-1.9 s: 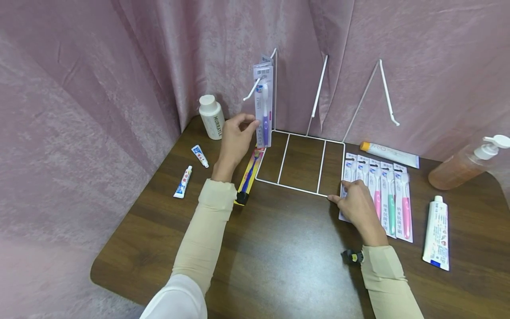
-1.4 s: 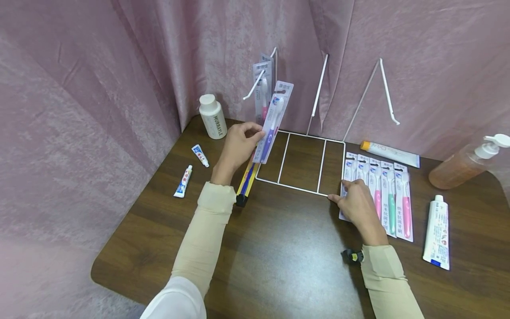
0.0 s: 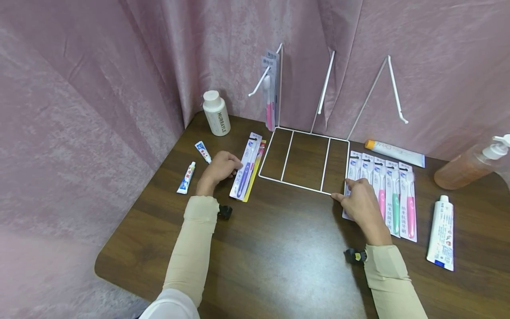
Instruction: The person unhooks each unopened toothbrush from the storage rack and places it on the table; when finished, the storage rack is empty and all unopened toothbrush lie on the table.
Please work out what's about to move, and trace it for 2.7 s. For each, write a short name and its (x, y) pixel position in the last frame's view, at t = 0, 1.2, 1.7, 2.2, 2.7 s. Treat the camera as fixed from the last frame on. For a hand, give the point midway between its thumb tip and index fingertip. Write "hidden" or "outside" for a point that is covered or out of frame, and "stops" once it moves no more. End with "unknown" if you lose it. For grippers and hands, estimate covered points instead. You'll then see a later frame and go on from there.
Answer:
left hand: (239, 165) (239, 166) (239, 165) (251, 119) (260, 98)

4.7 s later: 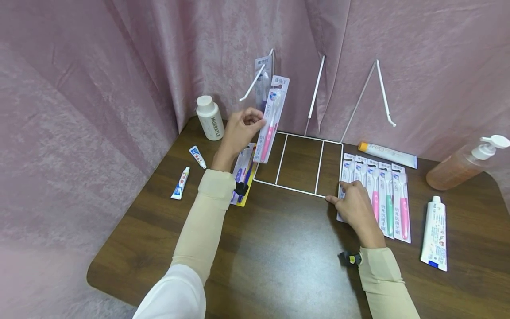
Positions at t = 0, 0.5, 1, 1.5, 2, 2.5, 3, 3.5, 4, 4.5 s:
packaged pink toothbrush: (271, 120) (246, 155) (228, 171) (229, 172) (229, 172) (229, 172) (230, 173) (230, 172) (231, 173) hidden
left hand: (262, 122) (241, 150) (224, 163) (224, 164) (224, 163) (226, 164) (227, 165) (227, 166) (236, 144) (259, 108)

